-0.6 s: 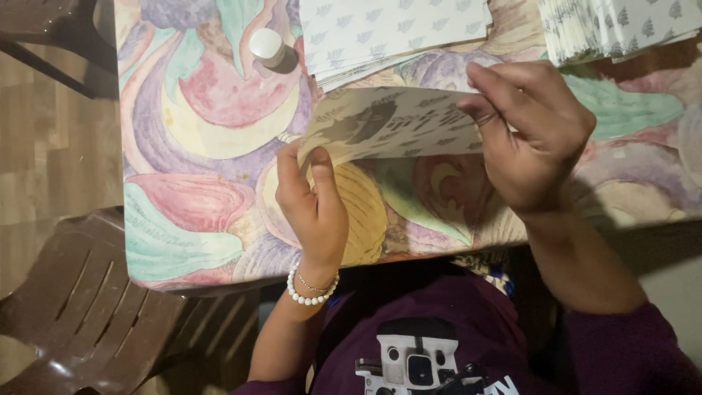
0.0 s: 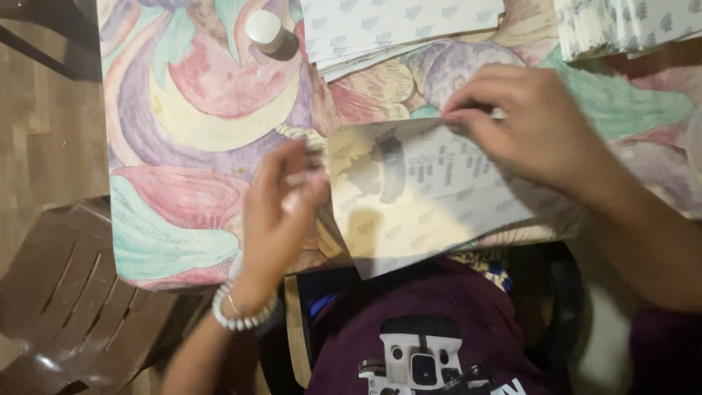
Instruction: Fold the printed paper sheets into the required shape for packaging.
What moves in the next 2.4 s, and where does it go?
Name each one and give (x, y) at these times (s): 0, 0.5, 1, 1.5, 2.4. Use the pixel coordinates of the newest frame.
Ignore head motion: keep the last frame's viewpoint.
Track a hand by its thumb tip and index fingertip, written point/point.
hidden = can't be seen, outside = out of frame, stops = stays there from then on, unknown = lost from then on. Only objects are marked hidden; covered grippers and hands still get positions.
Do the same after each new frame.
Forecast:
printed white paper sheet: (422, 192) (418, 196) (422, 199) (425, 204) (413, 205)
left hand: (326, 178)/(314, 143) (346, 119)/(351, 127) (334, 130)/(341, 140) (353, 145)/(351, 151) (313, 150)/(353, 119)
right hand: (445, 118)/(440, 116) (415, 117)/(416, 116) (436, 132)/(423, 126) (442, 137)/(416, 136) (433, 131)/(382, 130)

